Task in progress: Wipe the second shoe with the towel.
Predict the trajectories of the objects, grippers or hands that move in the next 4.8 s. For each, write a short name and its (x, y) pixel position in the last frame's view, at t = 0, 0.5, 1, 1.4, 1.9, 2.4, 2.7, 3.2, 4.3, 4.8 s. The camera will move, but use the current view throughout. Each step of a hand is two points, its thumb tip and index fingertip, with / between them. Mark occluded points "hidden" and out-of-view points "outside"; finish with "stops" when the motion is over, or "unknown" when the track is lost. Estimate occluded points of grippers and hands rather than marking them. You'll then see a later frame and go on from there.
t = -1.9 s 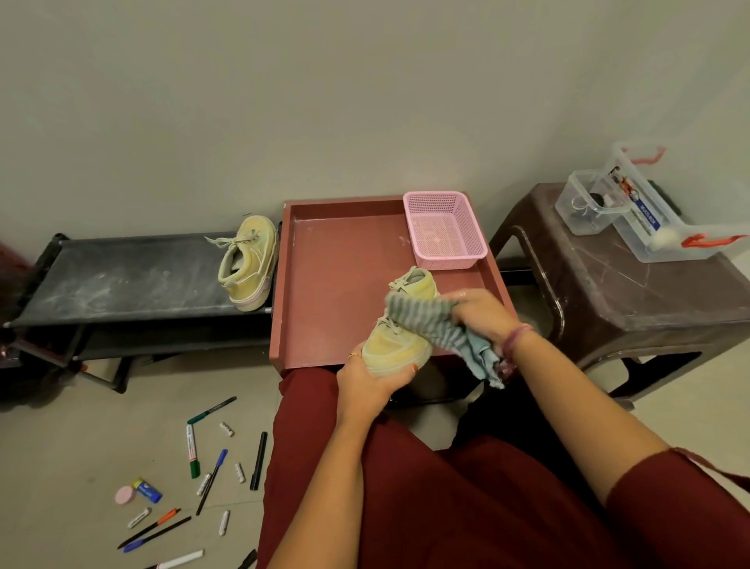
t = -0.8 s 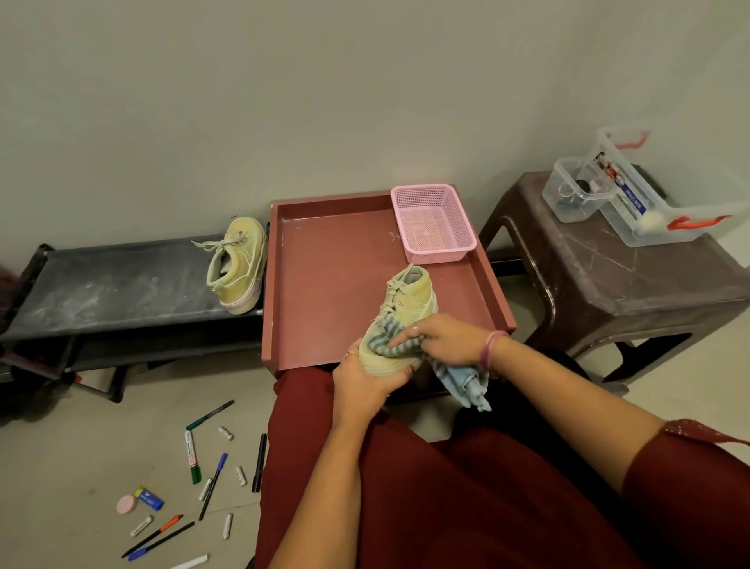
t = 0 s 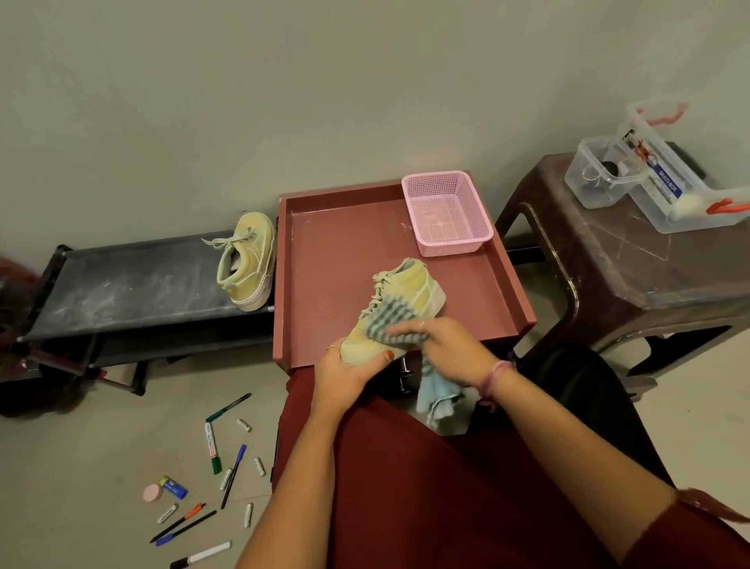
pale yellow sneaker: (394, 310) (383, 308) (384, 305) (376, 300) (377, 292) (376, 295) (378, 295) (376, 297) (370, 299) (379, 292)
green striped towel: (422, 355) (433, 284) (435, 363) (454, 294) (428, 288) (431, 280) (396, 293) (426, 277) (409, 293) (437, 307)
left hand: (390, 355)/(365, 341) (378, 343)/(365, 341) (364, 335)/(342, 332) (340, 326)/(321, 320) (351, 313)/(332, 292) (372, 316)/(357, 299) (369, 314)/(355, 299) (374, 318)/(359, 301) (365, 312)/(349, 295) (363, 313)/(353, 296)
right hand: (427, 345)/(387, 328) (435, 320)/(431, 279) (432, 338)/(411, 313) (460, 288)/(454, 257) (442, 308)/(424, 272) (428, 302)/(425, 265) (389, 317)/(373, 288) (425, 306)/(410, 263) (408, 325)/(389, 282) (429, 278)/(421, 265)

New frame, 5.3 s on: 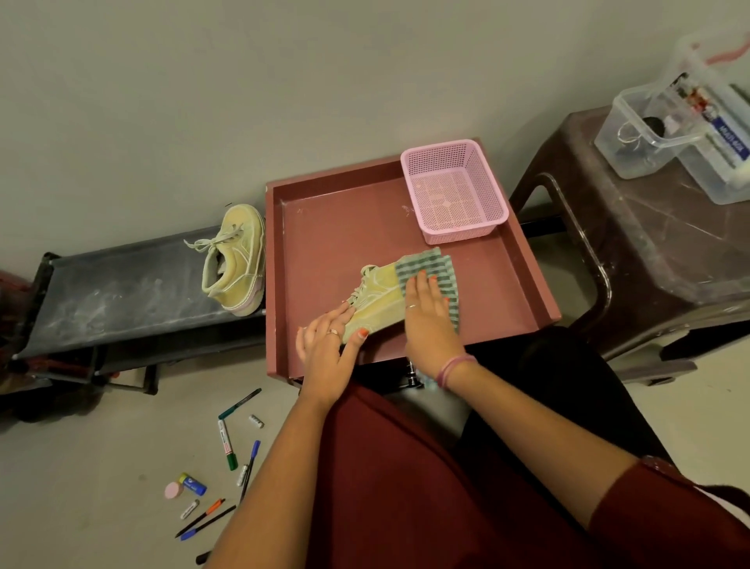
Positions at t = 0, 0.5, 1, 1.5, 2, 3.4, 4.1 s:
pale yellow sneaker: (377, 302) (382, 297) (382, 296) (392, 301) (375, 306) (416, 299) (399, 309)
green striped towel: (432, 289) (447, 306) (443, 310) (450, 329) (451, 331) (449, 270) (444, 287)
left hand: (362, 328)/(354, 306) (360, 324)/(358, 304) (361, 322)/(357, 304) (380, 330)/(354, 284) (433, 336)/(420, 261) (455, 342)/(416, 262) (431, 357)/(404, 277)
right hand: (426, 327)/(417, 272) (439, 278)/(420, 245) (450, 301)/(420, 256) (451, 319)/(438, 273) (445, 321)/(436, 279) (469, 318)/(422, 275) (458, 344)/(428, 279)

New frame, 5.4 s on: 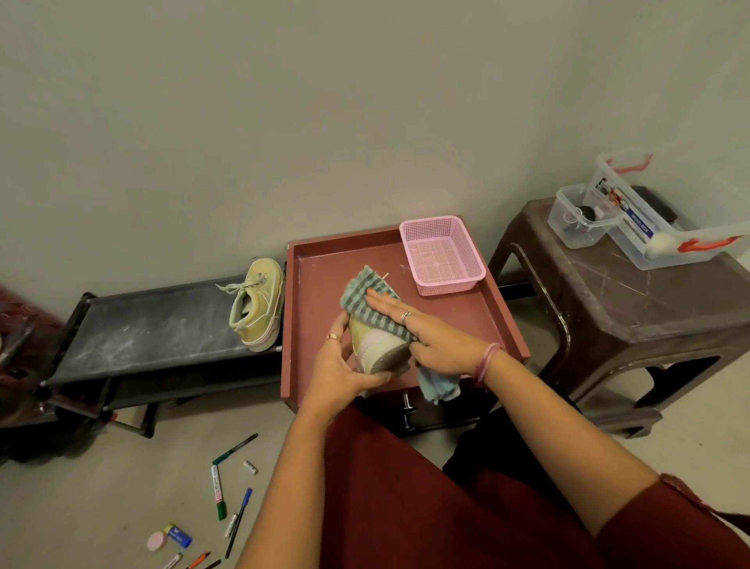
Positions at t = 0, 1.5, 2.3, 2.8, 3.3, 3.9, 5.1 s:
pale yellow sneaker: (377, 338) (347, 358) (343, 348) (358, 338) (358, 346) (361, 344) (379, 347)
green striped towel: (387, 314) (367, 337) (391, 354) (414, 322) (398, 323) (387, 356) (396, 299)
left hand: (392, 384)/(359, 314) (343, 348)/(326, 338) (333, 344)/(321, 337) (345, 342)/(328, 339) (343, 362)/(330, 359) (354, 367)/(339, 366) (397, 382)/(372, 354)
right hand: (417, 346)/(373, 298) (385, 388)/(358, 332) (392, 384)/(377, 335) (414, 351)/(402, 310) (402, 351)/(390, 313) (392, 392)/(373, 341) (402, 321)/(378, 299)

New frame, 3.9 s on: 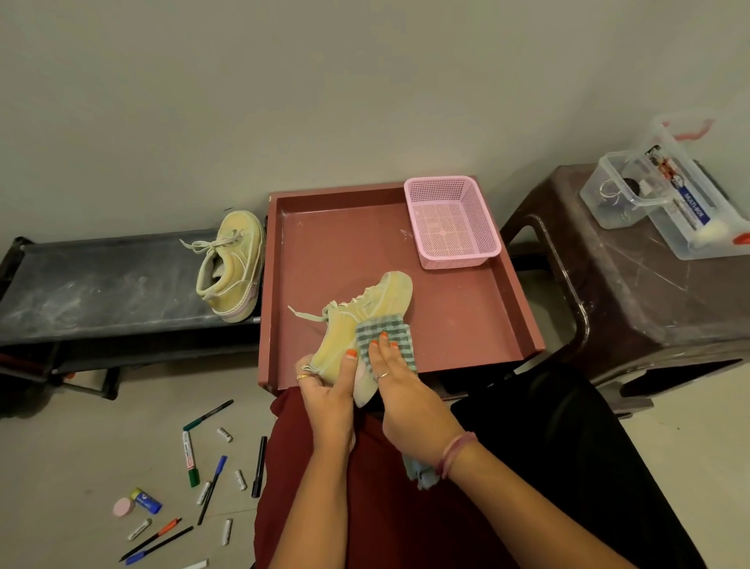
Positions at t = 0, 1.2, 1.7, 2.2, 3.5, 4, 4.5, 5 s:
pale yellow sneaker: (356, 328) (375, 329) (376, 334) (377, 331) (379, 322) (380, 321) (383, 325) (385, 334)
green striped towel: (389, 350) (398, 274) (389, 287) (383, 269) (414, 328) (422, 393) (454, 418) (480, 385)
left hand: (347, 356)/(329, 354) (395, 372)/(366, 338) (396, 376)/(366, 338) (399, 375)/(367, 336) (398, 377)/(365, 340) (399, 376)/(366, 340) (402, 383)/(365, 343) (379, 390)/(379, 372)
right hand: (392, 392)/(373, 330) (402, 300)/(376, 271) (397, 300)/(364, 300) (388, 295)/(355, 286) (403, 338)/(403, 292) (415, 381)/(404, 332) (459, 401)/(430, 364) (490, 390)/(484, 342)

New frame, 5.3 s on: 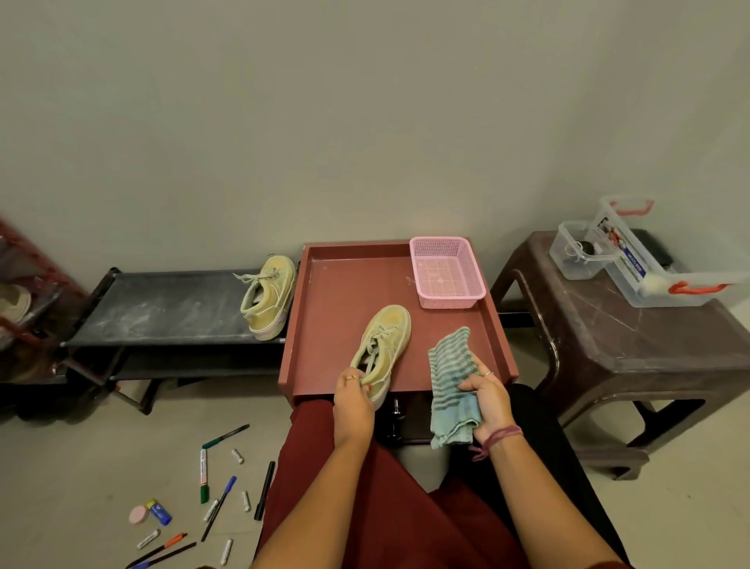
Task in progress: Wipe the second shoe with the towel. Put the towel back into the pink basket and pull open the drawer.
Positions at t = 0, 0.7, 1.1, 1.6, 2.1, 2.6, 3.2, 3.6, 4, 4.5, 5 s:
pale yellow sneaker: (380, 351) (245, 288) (205, 292) (230, 294) stops
green striped towel: (454, 387) (415, 374) (387, 360) (395, 380) (396, 377) (402, 374) (400, 354) (420, 363) (442, 364) (460, 296) (449, 264)
left hand: (359, 386)/(364, 381) (218, 325)/(216, 320) (187, 318)/(185, 313) (215, 315)/(214, 310) (226, 317)/(225, 313) (231, 320)/(225, 311) (291, 337)/(280, 325) (415, 363)/(425, 367) (437, 362)/(427, 350) (452, 319)/(459, 305) (448, 282)/(446, 272)
right hand: (460, 390)/(460, 352) (421, 373)/(418, 337) (391, 359)/(391, 328) (398, 376)/(399, 348) (401, 376)/(402, 347) (406, 371)/(409, 343) (407, 339)/(410, 314) (425, 346)/(429, 317) (460, 339)/(453, 309) (470, 287)/(458, 256) (461, 249)/(448, 234)

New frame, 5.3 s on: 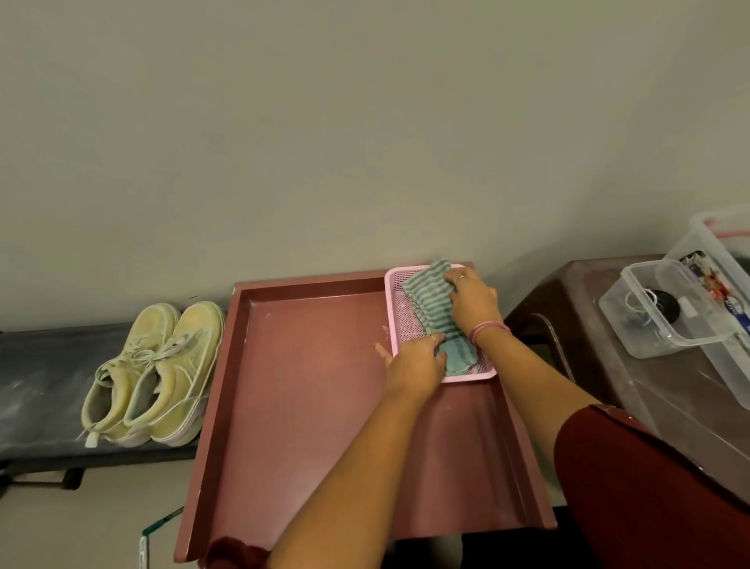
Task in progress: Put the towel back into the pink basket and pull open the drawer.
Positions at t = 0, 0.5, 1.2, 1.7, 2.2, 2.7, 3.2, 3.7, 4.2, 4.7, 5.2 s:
green striped towel: (438, 316) (440, 324) (444, 330) stops
reddish-brown drawer: (369, 533) (369, 533) (369, 533) (369, 533) (369, 533) (369, 533) (369, 533) (373, 528) (373, 564) outside outside
left hand: (439, 349)/(441, 334) (448, 354)/(439, 360) (393, 367)/(388, 365) (411, 373)/(403, 376) (406, 373)/(399, 377) (343, 514)/(346, 501) (301, 562)/(304, 544) outside/(307, 554) outside outside outside
right hand: (464, 295)/(443, 276) (455, 306)/(449, 303) (496, 343)/(487, 327) (512, 419)/(508, 397) (512, 416)/(508, 399) (469, 510)/(460, 490) outside/(378, 548) outside/(365, 534) outside outside outside

